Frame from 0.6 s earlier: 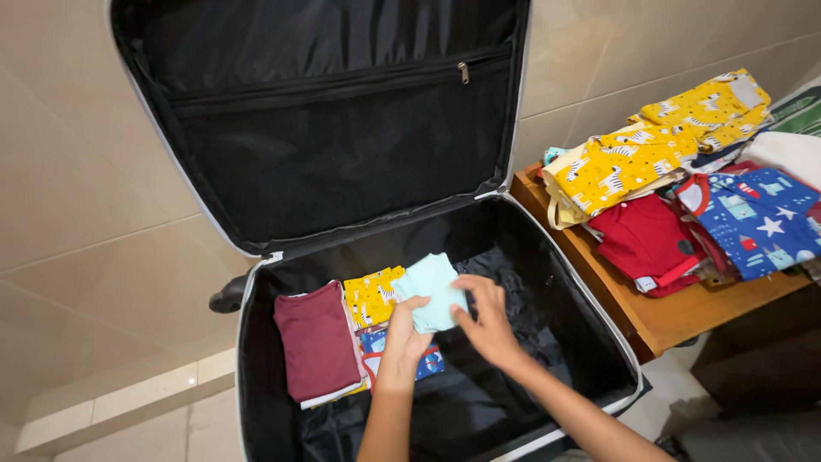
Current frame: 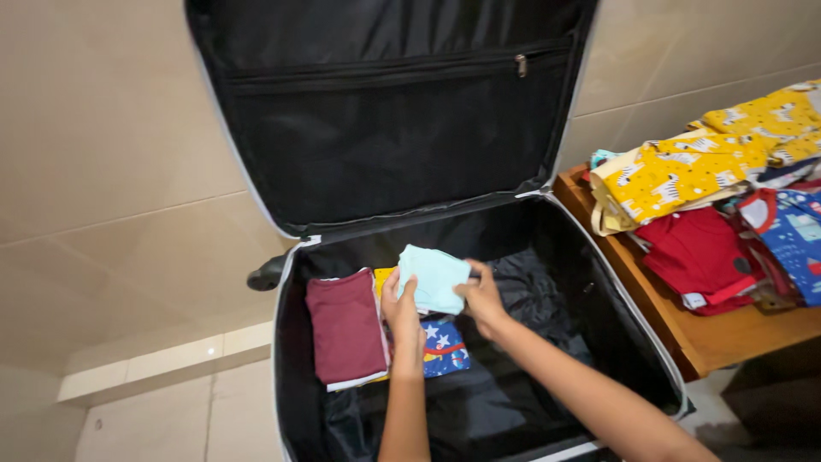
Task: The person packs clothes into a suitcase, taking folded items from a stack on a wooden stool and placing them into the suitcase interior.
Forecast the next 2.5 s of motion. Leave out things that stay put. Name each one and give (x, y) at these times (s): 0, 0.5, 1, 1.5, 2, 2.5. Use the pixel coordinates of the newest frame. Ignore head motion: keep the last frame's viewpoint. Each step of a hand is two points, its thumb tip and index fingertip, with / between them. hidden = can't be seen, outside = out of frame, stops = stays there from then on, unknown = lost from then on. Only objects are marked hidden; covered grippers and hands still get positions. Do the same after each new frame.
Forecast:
folded light blue garment: (434, 277) (413, 281) stops
left hand: (414, 281)/(399, 268) (411, 300)/(392, 282) (413, 310)/(394, 287) (434, 324)/(411, 287) (442, 317)/(418, 289) (510, 290)/(499, 264)
right hand: (456, 291)/(466, 268) (442, 299)/(433, 276) (439, 299)/(437, 277) (434, 313)/(435, 278) (468, 342)/(470, 305) (546, 314)/(548, 279)

